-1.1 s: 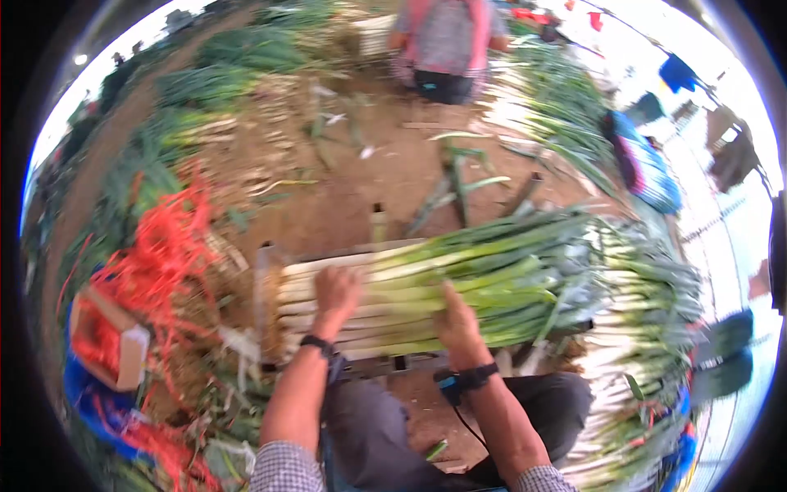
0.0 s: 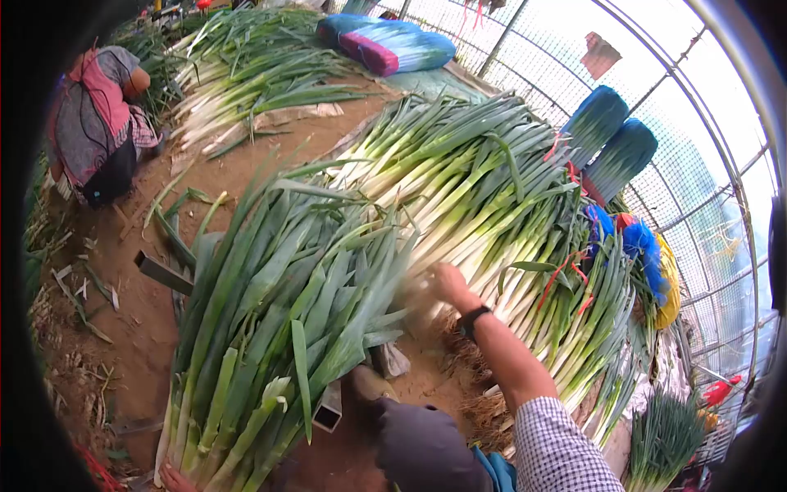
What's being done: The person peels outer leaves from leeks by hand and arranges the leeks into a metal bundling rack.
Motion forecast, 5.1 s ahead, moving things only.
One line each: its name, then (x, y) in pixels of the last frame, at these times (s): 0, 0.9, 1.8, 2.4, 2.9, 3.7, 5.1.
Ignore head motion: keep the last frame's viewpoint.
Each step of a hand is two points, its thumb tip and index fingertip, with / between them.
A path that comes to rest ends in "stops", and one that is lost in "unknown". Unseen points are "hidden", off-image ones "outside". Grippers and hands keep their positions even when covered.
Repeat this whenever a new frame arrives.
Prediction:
long leek with white stalk and green leaves: hidden hidden (543, 179) (162, 85) (179, 416) (139, 411) (164, 395)
left hand: (178, 468)/(171, 463) (169, 466)/(167, 464) (178, 466)/(171, 461) (172, 471)/(167, 467) (176, 468)/(156, 456) (171, 461)/(168, 452) (177, 465)/(164, 461)
right hand: (426, 278)/(429, 275) (470, 318)/(473, 301) (526, 187)/(531, 175) (141, 168)/(154, 123) (179, 463)/(162, 451) (142, 386)/(133, 386) (163, 391)/(165, 372)

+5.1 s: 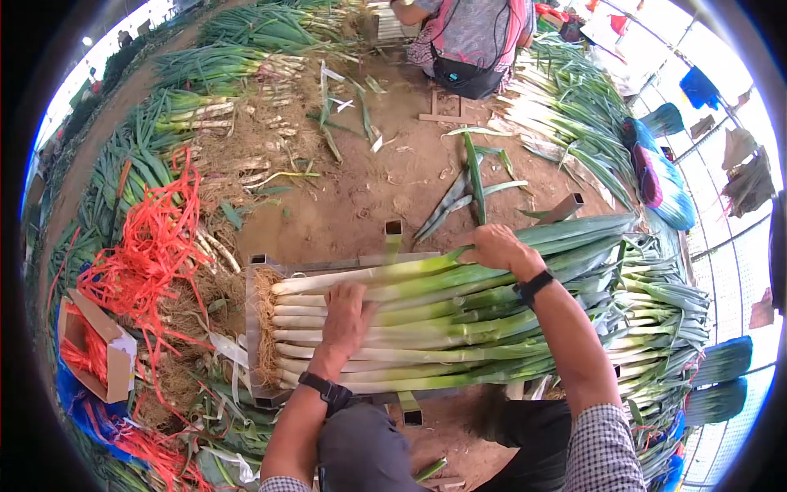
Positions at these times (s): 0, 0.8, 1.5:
left hand: (375, 306)/(366, 291) (370, 296)/(358, 285) (340, 315)/(342, 309)
right hand: (462, 260)/(472, 251) (464, 270)/(465, 259) (453, 282)/(443, 264)

